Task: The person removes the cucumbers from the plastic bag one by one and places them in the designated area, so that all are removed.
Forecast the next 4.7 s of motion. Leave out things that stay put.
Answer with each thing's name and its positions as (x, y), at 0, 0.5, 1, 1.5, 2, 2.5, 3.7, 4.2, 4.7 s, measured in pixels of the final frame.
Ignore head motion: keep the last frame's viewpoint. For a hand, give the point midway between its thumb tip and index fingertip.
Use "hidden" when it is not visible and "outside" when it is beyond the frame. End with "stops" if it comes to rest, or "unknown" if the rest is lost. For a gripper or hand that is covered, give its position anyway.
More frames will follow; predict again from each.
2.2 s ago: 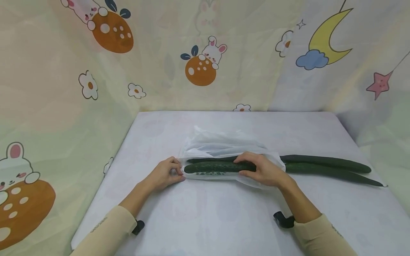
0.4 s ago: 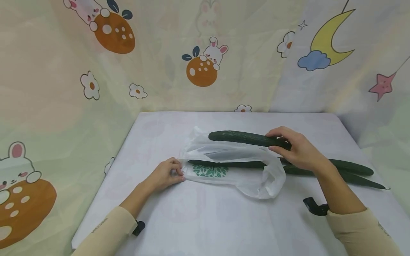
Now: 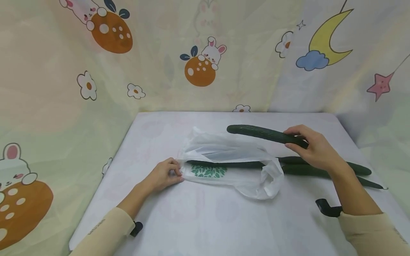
dark green cucumber: (269, 134) (289, 136) (300, 140) (303, 146) (307, 152) stops
left hand: (182, 180) (182, 180) (182, 181) (181, 181) (181, 181) (181, 181) (181, 169) (181, 172) (181, 173)
right hand: (289, 142) (308, 143) (316, 145) (317, 149) (324, 153) (320, 152) (269, 144) (257, 147) (239, 155)

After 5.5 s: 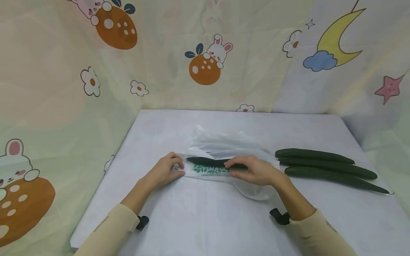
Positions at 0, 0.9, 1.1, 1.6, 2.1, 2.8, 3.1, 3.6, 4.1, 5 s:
dark green cucumber with curved tip: (228, 164) (229, 163) (229, 164) (229, 165) (228, 167) (225, 164) (222, 161) (217, 152) (217, 146) (267, 128)
right hand: (230, 173) (234, 169) (234, 169) (232, 167) (232, 170) (233, 167) (231, 165) (229, 158) (229, 150) (274, 132)

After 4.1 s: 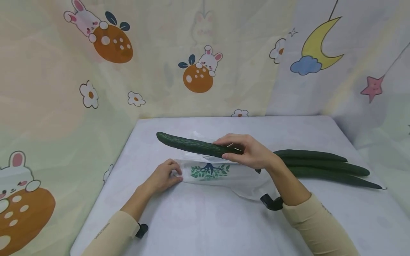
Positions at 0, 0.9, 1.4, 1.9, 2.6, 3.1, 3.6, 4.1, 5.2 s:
dark green cucumber with curved tip: (211, 149) (259, 129) (283, 135) (291, 139) (298, 144) stops
right hand: (222, 152) (265, 134) (287, 138) (294, 141) (305, 144) (302, 144) (298, 141) (295, 138) (252, 143)

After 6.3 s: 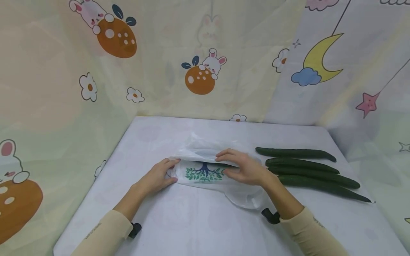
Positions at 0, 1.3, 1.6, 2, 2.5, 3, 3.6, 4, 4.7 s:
dark green cucumber with pointed tip: (224, 164) (222, 162) (222, 161) (223, 161) (222, 163) (221, 168) (220, 169) (216, 170) (207, 165)

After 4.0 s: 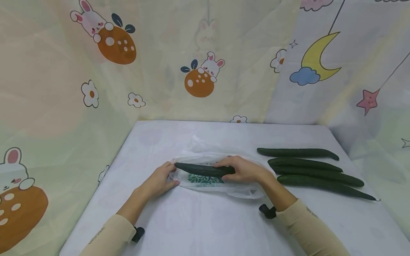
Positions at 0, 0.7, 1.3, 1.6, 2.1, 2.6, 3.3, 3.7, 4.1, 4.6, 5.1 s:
dark green cucumber with pointed tip: (217, 171) (208, 167) (202, 164) (203, 156) (222, 148) (246, 140) (266, 138) (277, 139) (285, 140) (287, 143) (287, 145)
right hand: (219, 174) (214, 172) (211, 169) (214, 162) (232, 153) (253, 144) (268, 139) (279, 141) (286, 141) (288, 144) (289, 145)

